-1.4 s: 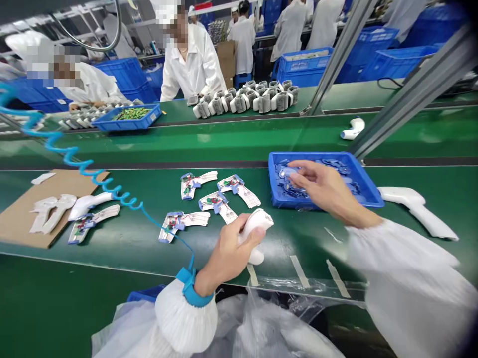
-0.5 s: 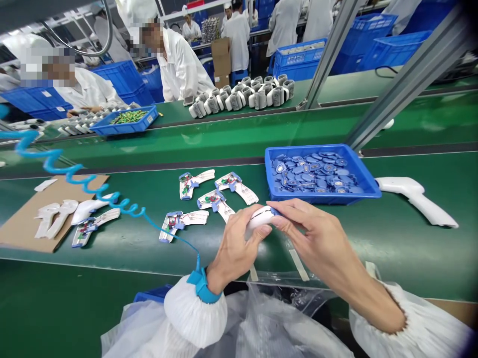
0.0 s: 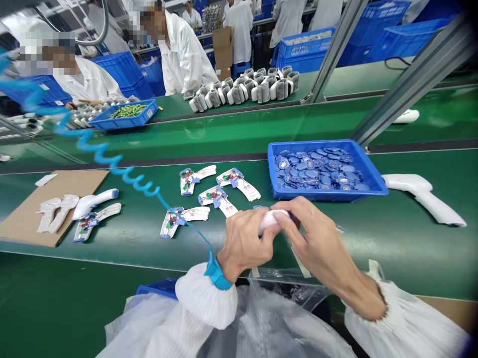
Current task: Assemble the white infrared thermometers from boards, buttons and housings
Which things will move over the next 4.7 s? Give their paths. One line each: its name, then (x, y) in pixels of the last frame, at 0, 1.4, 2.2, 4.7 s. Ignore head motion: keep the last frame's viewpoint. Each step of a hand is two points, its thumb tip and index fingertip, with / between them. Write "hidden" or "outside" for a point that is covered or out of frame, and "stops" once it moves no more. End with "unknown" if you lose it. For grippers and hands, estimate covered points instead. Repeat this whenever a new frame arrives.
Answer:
white infrared thermometer: (272, 220) (185, 141) (299, 130) (299, 130)
housing half with circuit board: (238, 181) (230, 181) (273, 213) (279, 223)
left hand: (279, 227)/(276, 221) (169, 134)/(170, 146) (274, 218)/(261, 213) (287, 217)/(281, 223)
right hand: (282, 216)/(275, 217) (242, 191)/(250, 185) (290, 212)/(275, 202) unknown

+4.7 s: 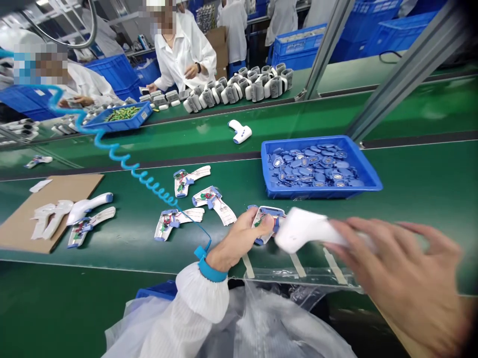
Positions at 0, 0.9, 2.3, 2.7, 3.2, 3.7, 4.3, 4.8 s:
housing half with circuit board: (267, 222) (287, 251) (285, 248) (283, 241) hidden hidden hidden hidden
white thermometer housing: hidden (294, 240) (284, 239) (285, 235) (268, 231) (264, 213) (272, 244) (260, 253)
small blue cap: hidden hidden hidden hidden (280, 178) (279, 201) hidden hidden
left hand: (278, 215)/(275, 221) (288, 255)/(280, 222) (287, 253)/(275, 237) (268, 245)/(268, 237) (266, 201)/(269, 213) (272, 217)/(272, 210) (257, 210)/(254, 235) (248, 208)/(242, 233)

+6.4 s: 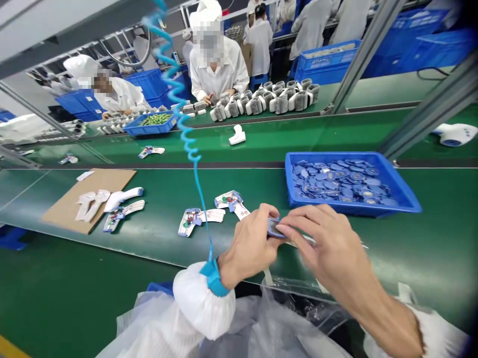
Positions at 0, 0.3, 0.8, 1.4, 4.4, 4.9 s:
housing half with circuit board: (278, 229) (286, 232) (324, 250) (356, 228) hidden (315, 215)
stack of white housing shells: hidden hidden hidden hidden outside (461, 179)
left hand: (280, 235)/(279, 220) (286, 232)/(271, 217) (321, 253)/(305, 214) (350, 243)/(337, 208) unknown
right hand: (283, 222)/(278, 227) (346, 238)/(342, 240) (350, 225)/(346, 227) (358, 238)/(332, 248) outside (433, 202)/(449, 199)

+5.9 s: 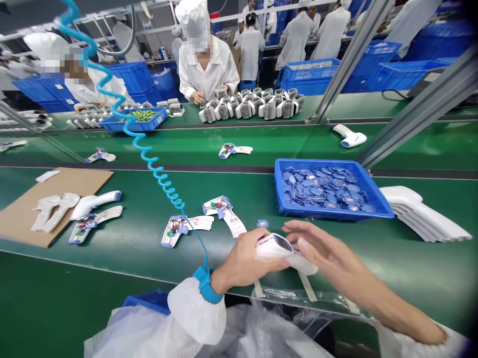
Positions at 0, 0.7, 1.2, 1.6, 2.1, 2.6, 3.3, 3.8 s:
white thermometer housing: (282, 250) (276, 253) (278, 248) (264, 229) (283, 226) (293, 242) (298, 270) (293, 270)
small blue cap: hidden hidden (286, 175) (306, 199) (303, 224) hidden hidden hidden
left hand: (290, 264)/(278, 246) (286, 265)/(276, 250) (265, 253)/(267, 249) (273, 224)/(269, 229) (296, 237)/(292, 223) (288, 234)/(282, 237) (287, 224)/(279, 248) (277, 227)/(274, 251)
right hand: (286, 241)/(280, 234) (274, 210)/(285, 237) (281, 170)/(284, 173) (299, 198)/(301, 196) (304, 225)/(288, 212) (309, 244)/(299, 236) (307, 270)/(300, 260) (284, 270)/(285, 283)

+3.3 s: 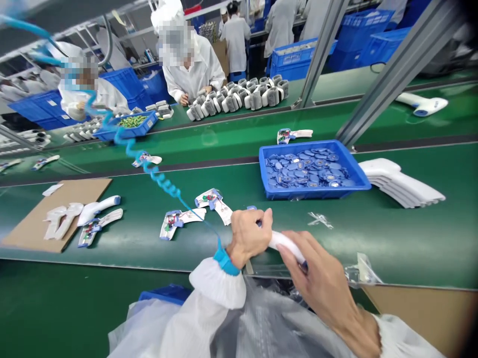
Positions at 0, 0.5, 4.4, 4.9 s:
white thermometer housing: (278, 241) (278, 241) (280, 125) (280, 125)
housing half with circuit board: (294, 135) (294, 135) (273, 219) (272, 234)
left hand: (271, 204)/(265, 226) (261, 206)/(260, 229) (264, 209)/(265, 216) (281, 237)/(271, 221)
right hand: (285, 239)/(281, 232) (270, 244)/(273, 256) unknown

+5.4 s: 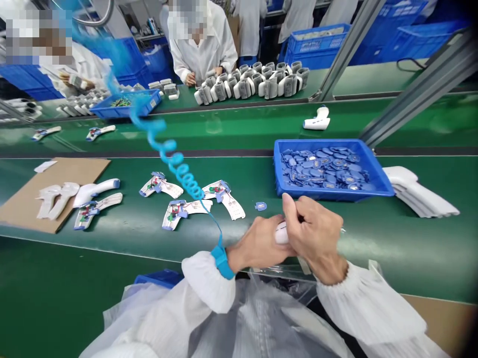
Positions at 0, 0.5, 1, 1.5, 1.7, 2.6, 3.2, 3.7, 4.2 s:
white thermometer housing: (283, 234) (285, 238) (283, 238) (273, 197) (281, 193) (288, 227) (290, 243) (276, 238) (298, 239)
small blue cap: hidden hidden (300, 164) (304, 172) (301, 185) (317, 235) (327, 265) hidden hidden
left hand: (297, 246)/(297, 237) (297, 247)/(290, 230) (268, 240)/(273, 231) (283, 199)/(277, 200) (290, 200)/(285, 191) (284, 214)/(277, 220) (265, 213)/(266, 231) (274, 188)/(269, 213) (329, 249)/(300, 212)
right hand: (285, 198)/(297, 227) (288, 201)/(295, 228) (300, 166)/(301, 163) (306, 166)/(299, 167) (303, 180)/(290, 182) (304, 232)/(295, 225) (309, 236)/(307, 257) (278, 247)/(278, 254) (296, 251)/(291, 247)

